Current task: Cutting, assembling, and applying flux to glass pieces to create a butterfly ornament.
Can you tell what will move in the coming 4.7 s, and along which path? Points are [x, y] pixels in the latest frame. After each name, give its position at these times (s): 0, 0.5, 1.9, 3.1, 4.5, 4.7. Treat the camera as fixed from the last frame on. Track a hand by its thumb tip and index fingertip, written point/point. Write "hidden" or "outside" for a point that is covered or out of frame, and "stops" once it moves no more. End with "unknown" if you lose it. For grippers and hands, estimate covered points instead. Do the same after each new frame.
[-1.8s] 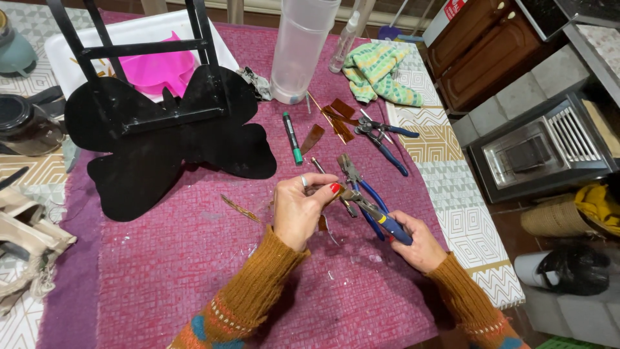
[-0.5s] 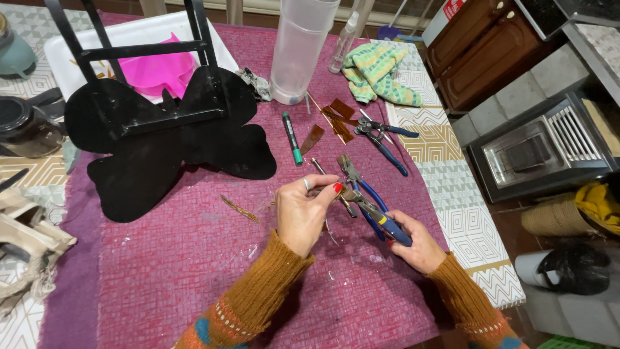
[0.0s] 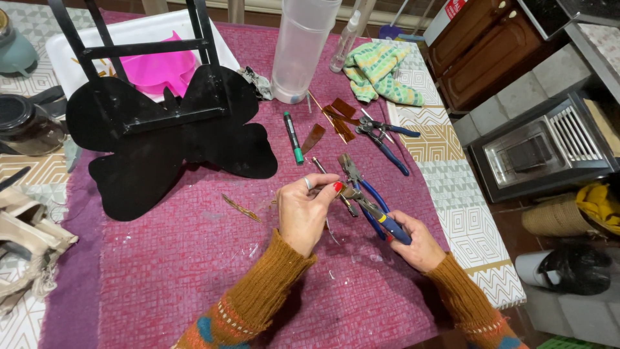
blue tile nippers with yellow bands: [382, 218] [383, 217] [386, 208] [432, 182] [377, 214] [377, 214]
long amber glass strip: [340, 192] [339, 193] [337, 179] [331, 170] [345, 162] [345, 162]
left hand: [337, 186]/[337, 177] [338, 185]/[340, 179] [337, 187]/[336, 168] [350, 186]/[355, 177] [332, 189]/[336, 180] [333, 188]/[336, 180]
right hand: [391, 242]/[383, 228] [391, 242]/[384, 230] [390, 237]/[384, 225] [363, 188]/[377, 185] [381, 238]/[383, 214] [381, 240]/[382, 214]

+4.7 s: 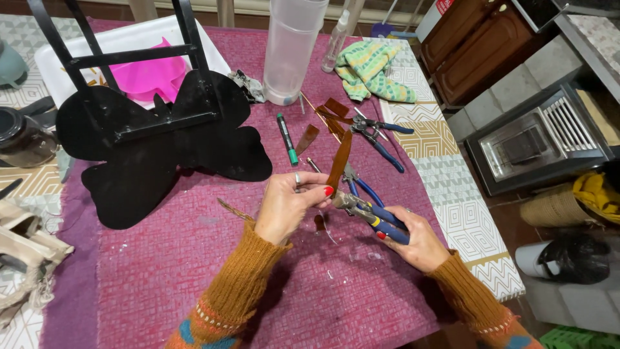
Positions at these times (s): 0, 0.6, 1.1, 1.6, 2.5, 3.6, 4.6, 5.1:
blue tile nippers with yellow bands: [374, 214] [375, 218] [376, 218] [376, 218] [409, 204] stops
long amber glass strip: [339, 163] [343, 167] [340, 164] [343, 166] [339, 226] [331, 252] stops
pen-style glass cutter: [314, 166] [314, 166] [314, 166] [314, 166] [314, 166] [314, 166] [314, 166] [332, 189]
left hand: [328, 190]/[331, 182] [331, 192]/[335, 185] [329, 190]/[333, 184] [333, 191]/[336, 184] [319, 215]/[320, 208] [319, 273]/[320, 263] stops
right hand: [379, 239]/[379, 214] [379, 240]/[379, 221] [380, 241]/[382, 219] [380, 241]/[380, 223] [405, 232]/[436, 212] [338, 277]/[344, 261] [350, 272]/[361, 249] [340, 205]/[340, 194]

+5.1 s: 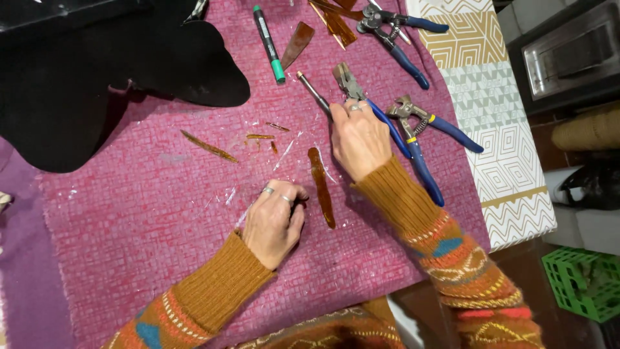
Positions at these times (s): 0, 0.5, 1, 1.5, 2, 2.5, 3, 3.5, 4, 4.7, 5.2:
long amber glass strip: [322, 188] [322, 188] [325, 183] [322, 181] [336, 183] [335, 187] [339, 180] [335, 187] [327, 193] stops
pen-style glass cutter: [323, 103] [406, 157] [378, 172] [389, 167] [393, 163] [410, 161] [394, 171] [400, 166] [382, 180] stops
left hand: [298, 208]/[300, 195] [315, 225]/[321, 217] [316, 237]/[326, 209] [346, 225]/[318, 198] [323, 206]/[325, 190] [322, 209]/[318, 188] [338, 204]/[337, 182] [322, 197]/[314, 186] [338, 225]/[331, 211] [339, 220]/[327, 197] [342, 223]/[328, 196]
right hand: [335, 124]/[335, 110] [388, 141]/[387, 140] [353, 172]/[354, 161] [365, 162]/[371, 153] [370, 158]/[376, 147] [441, 132]/[408, 159] [424, 138]/[401, 156] [441, 146]/[405, 174] [401, 180]/[382, 185] [392, 176]/[375, 185] [393, 174]/[377, 185]

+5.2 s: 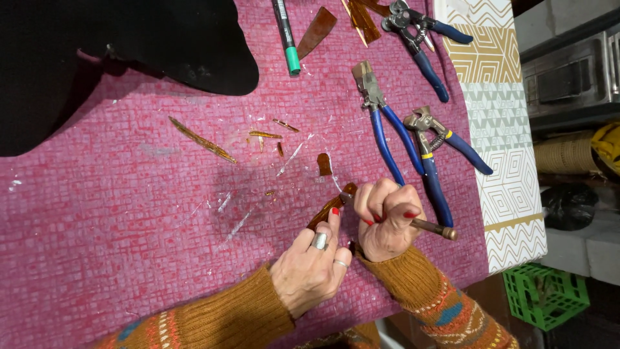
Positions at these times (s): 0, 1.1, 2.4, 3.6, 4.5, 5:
pen-style glass cutter: [400, 216] [398, 215] [390, 220] [387, 222] stops
left hand: [344, 250]/[331, 219] [344, 253]/[330, 223] [339, 260]/[326, 237] [336, 255]/[325, 235] stops
right hand: [416, 209]/[390, 214] [418, 209]/[390, 214] [402, 207]/[376, 213] [398, 207]/[374, 218] [398, 210]/[383, 229] [391, 211]/[383, 229]

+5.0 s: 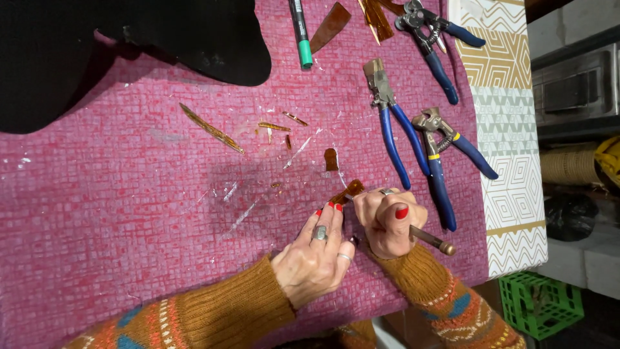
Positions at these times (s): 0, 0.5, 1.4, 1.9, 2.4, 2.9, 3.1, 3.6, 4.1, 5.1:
pen-style glass cutter: [401, 225] [403, 227] [406, 221] [450, 190] [406, 222] [385, 224] [384, 225] [382, 227] [377, 233] [381, 226]
left hand: [348, 250]/[334, 228] [349, 251]/[331, 232] [344, 247]/[336, 229] [358, 282]/[343, 248] [307, 244]/[303, 232] [300, 249]/[314, 223] [298, 251]/[313, 221] [296, 253]/[313, 221] stops
right hand: [405, 210]/[393, 229] [405, 214]/[396, 230] [402, 209]/[399, 229] [496, 180]/[443, 195] [438, 205]/[400, 225] [412, 212]/[377, 229] [412, 214]/[377, 230] [405, 219]/[374, 234] [394, 224]/[371, 235] [391, 217]/[375, 232]

